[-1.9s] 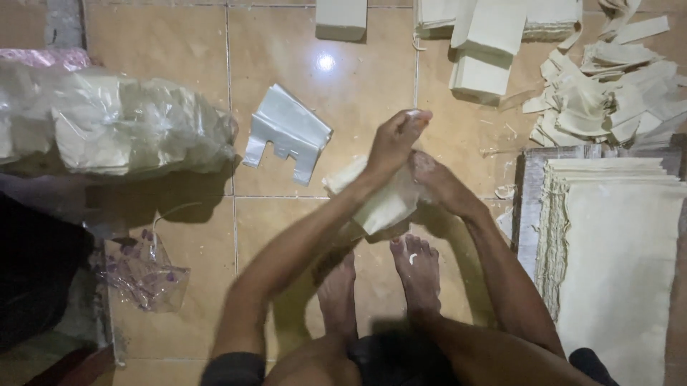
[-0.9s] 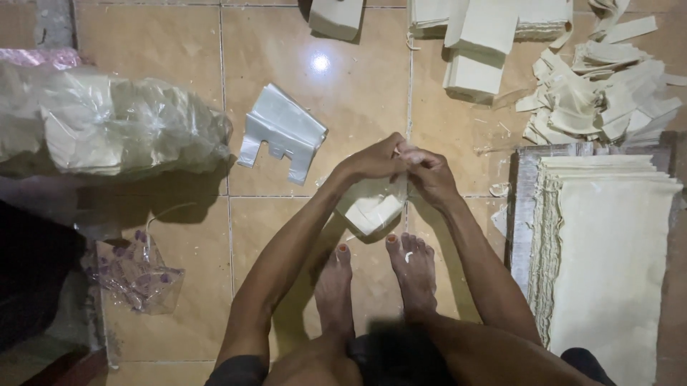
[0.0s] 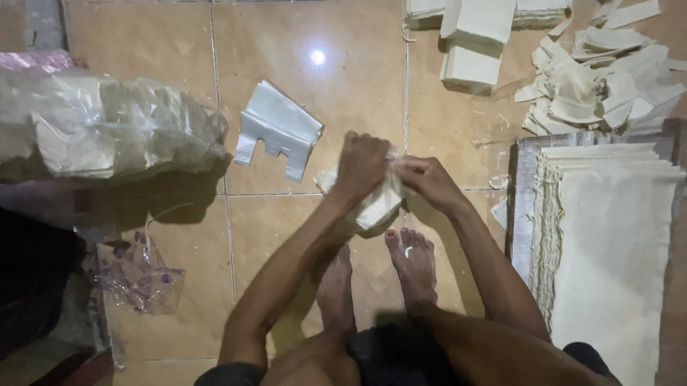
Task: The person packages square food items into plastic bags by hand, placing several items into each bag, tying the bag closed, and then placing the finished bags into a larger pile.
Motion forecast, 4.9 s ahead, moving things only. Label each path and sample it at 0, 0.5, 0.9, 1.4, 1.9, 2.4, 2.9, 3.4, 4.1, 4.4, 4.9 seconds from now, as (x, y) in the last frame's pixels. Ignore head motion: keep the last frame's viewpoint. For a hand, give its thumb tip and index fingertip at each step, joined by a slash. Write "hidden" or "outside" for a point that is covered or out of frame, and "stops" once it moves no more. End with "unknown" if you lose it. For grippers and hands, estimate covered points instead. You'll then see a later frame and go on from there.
clear bag filled with square wrappers: (376, 199) (374, 200) (371, 203) (372, 196) (375, 198) (365, 191) stops
folded bundle of plastic carrier bags: (279, 127) (279, 127) (279, 127) (279, 127) (279, 127) (266, 124) (269, 107) stops
small clear plastic bag: hidden hidden hidden hidden hidden hidden (270, 96) (310, 111) (283, 126) (312, 164) (252, 115)
left hand: (388, 153)/(381, 151) (380, 155)/(382, 161) (382, 166)/(391, 143) (383, 164)/(382, 142) (393, 169)/(394, 169) (296, 168)/(289, 156) (260, 150)/(245, 135) (244, 116)/(261, 98) (290, 132)/(284, 127) (331, 144)/(323, 157) (256, 130)/(245, 127)
right hand: (398, 171)/(394, 170) (399, 167)/(400, 157) (391, 172)/(389, 169) (389, 166)/(388, 164) (399, 173)/(400, 173) (286, 120)/(294, 99) (261, 66)/(270, 77) (283, 72)/(306, 92) (392, 268)/(394, 275) (322, 159)/(330, 151) (384, 76)/(393, 58)

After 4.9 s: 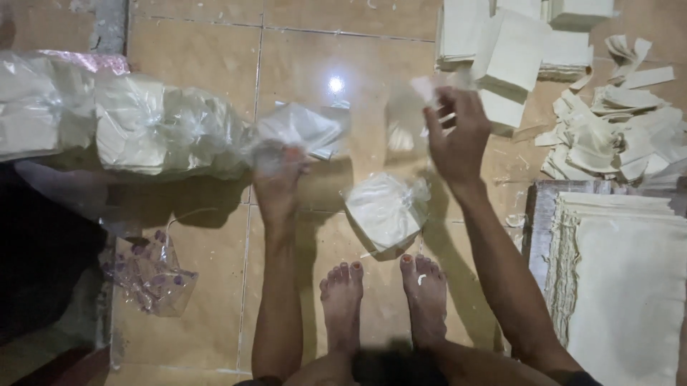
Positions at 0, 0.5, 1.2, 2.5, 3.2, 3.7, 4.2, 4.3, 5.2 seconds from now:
small clear plastic bag: (295, 134) (362, 166) (383, 171) (385, 155) (385, 156) (382, 162) (391, 157) (389, 156) (483, 163)
stack of square dough wrappers: (509, 54) (509, 54) (509, 54) (455, 184) (450, 191) (447, 191) (442, 201) (467, 190) (490, 163)
left hand: (297, 148)/(286, 144) (348, 168)/(334, 159) (333, 166)/(335, 172) (349, 173)/(376, 129) (347, 174)/(370, 125) (347, 176)/(373, 132) (354, 169)/(386, 126) (357, 168)/(387, 127) (519, 244)/(514, 201)
right hand: (423, 110)/(434, 96) (392, 147)/(393, 145) (448, 130)/(441, 134) (450, 179)/(484, 155) (439, 189)/(479, 160) (439, 195)/(460, 185) (431, 208)/(449, 188) (451, 202)/(471, 186) (451, 189)/(462, 165)

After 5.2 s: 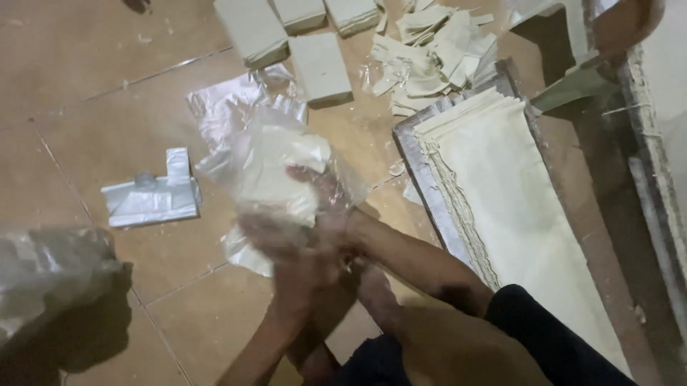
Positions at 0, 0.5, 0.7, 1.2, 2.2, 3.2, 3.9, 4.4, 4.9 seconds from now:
small clear plastic bag: (284, 172) (304, 158) (261, 175) (249, 256) (268, 255) (267, 260) (261, 264) stops
stack of square dough wrappers: (283, 172) (288, 145) (247, 181) (239, 274) (263, 266) (263, 267) (257, 271) (259, 266) (259, 265)
left hand: (343, 229)/(322, 194) (337, 256)/(326, 230) (299, 171)/(302, 144) (245, 206)/(245, 213) (274, 194)/(278, 175) (274, 215)/(257, 211) (250, 223)/(256, 217) (259, 224)/(247, 192) (259, 224)/(252, 211)
right hand: (283, 203)/(279, 178) (299, 164)/(288, 156) (318, 174)/(300, 177) (251, 247)/(251, 241) (273, 206)/(271, 202) (279, 208)/(271, 210) (266, 226)/(264, 214) (266, 215)/(272, 210) (277, 214)/(271, 216)

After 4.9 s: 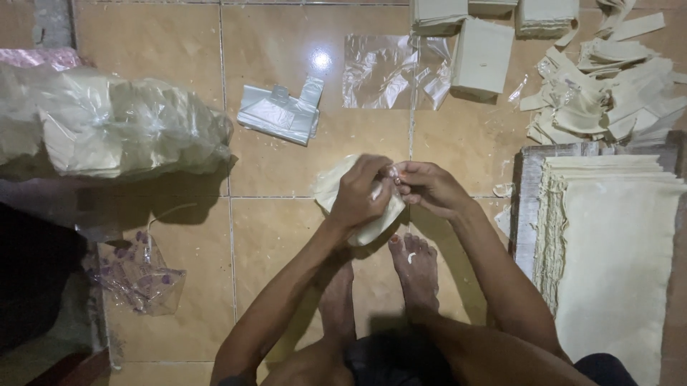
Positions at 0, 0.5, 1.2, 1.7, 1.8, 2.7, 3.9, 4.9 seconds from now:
small clear plastic bag: (369, 210) (359, 196) (367, 210) stops
small clear plastic bag: (396, 73) (396, 73) (377, 100) (349, 171) (371, 176) (366, 158) (359, 105) (374, 100)
stack of square dough wrappers: (368, 213) (359, 198) (367, 212) stops
stack of square dough wrappers: (482, 59) (482, 59) (482, 59) (482, 59) (482, 59) (482, 59) (464, 69) (510, 125)
left hand: (390, 178)/(392, 163) (383, 220)/(371, 178) (348, 136)/(348, 127) (383, 159)/(368, 158) (368, 163)/(353, 160) (330, 141)/(320, 147) (336, 151)/(349, 129) (324, 133)/(352, 83)
right hand: (401, 177)/(393, 176) (390, 130)/(405, 118) (441, 84)/(432, 84) (379, 173)/(380, 158) (403, 156)/(401, 147) (426, 147)/(426, 146) (445, 96)/(486, 31) (491, 176)/(511, 133)

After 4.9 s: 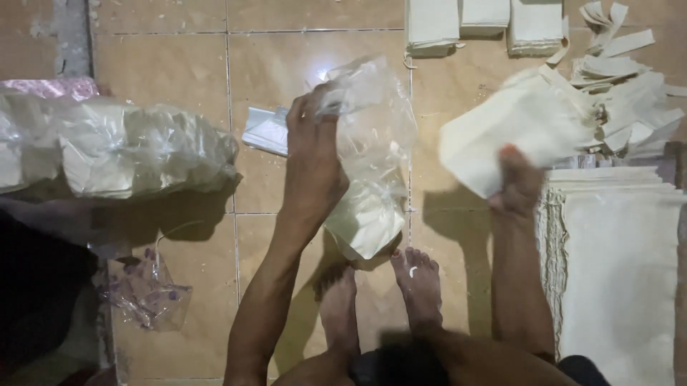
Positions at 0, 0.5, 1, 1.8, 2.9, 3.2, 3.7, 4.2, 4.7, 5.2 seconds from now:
small clear plastic bag: (367, 118) (399, 147) (456, 160) (382, 222) (374, 225) (377, 229) (376, 228) (376, 227) (372, 230) (371, 231)
stack of square dough wrappers: (505, 134) (452, 191) (443, 139) (372, 236) (371, 236) (375, 237) (373, 234) (374, 231) (371, 236) (369, 237)
left hand: (323, 150)/(347, 103) (425, 174)/(453, 131) (408, 214)/(411, 178) (416, 138)/(411, 137) (408, 174)/(415, 139) (409, 190)/(406, 169) (397, 172)/(396, 170) (420, 202)/(396, 186) (373, 180)/(378, 199) (381, 201)/(388, 151)
right hand: (489, 184)/(507, 141) (409, 189)/(420, 166) (453, 143)/(449, 154) (370, 219)/(367, 202) (409, 177)/(410, 168) (413, 175)/(413, 171) (410, 184)/(403, 184) (412, 190)/(401, 186) (404, 195)/(400, 193) (391, 201)/(393, 197)

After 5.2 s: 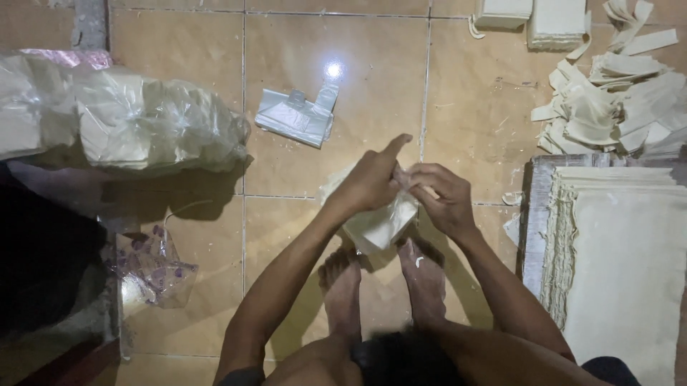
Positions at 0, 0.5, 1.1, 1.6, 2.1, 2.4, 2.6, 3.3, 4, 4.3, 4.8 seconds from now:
tied clear bag of square wrappers: hidden hidden (356, 206) (390, 127) (216, 32) (121, 48) (141, 45) stops
folded bundle of plastic carrier bags: (294, 117) (294, 117) (294, 117) (294, 117) (294, 117) (294, 117) (294, 117) (306, 105) (339, 162) (279, 199) (269, 197)
small clear plastic bag: hidden hidden (364, 206) (390, 116) (199, 14) (98, 38) (105, 35) stops
small clear plastic bag: (381, 217) (380, 210) (372, 208) (387, 106) outside (67, 21) stops
stack of square dough wrappers: hidden hidden (364, 206) (390, 116) (199, 14) (98, 38) (105, 35) stops
stack of square dough wrappers: (379, 222) (379, 213) (372, 210) (387, 106) outside (67, 21) stops
single translucent white carrier bag: hidden hidden hidden hidden hidden hidden hidden hidden (359, 163) (420, 102) (387, 131)
left hand: (394, 187)/(406, 137) (401, 174)/(402, 158) (358, 200)/(315, 188) (399, 113)/(354, 98) (306, 197)/(295, 181) (289, 204)/(288, 195) (288, 210)/(291, 198) (309, 176)/(292, 162) (339, 134)/(322, 127) (260, 177)/(231, 182) (362, 122)/(358, 112)
right hand: (404, 187)/(407, 183) (410, 178)/(403, 182) (394, 201)/(401, 169) (405, 123)/(404, 116) outside (77, 11)/(102, 17) (127, 33)/(139, 13) (312, 107)/(309, 97) (356, 133)/(358, 135) (437, 84)/(433, 84) (395, 74)/(393, 85)

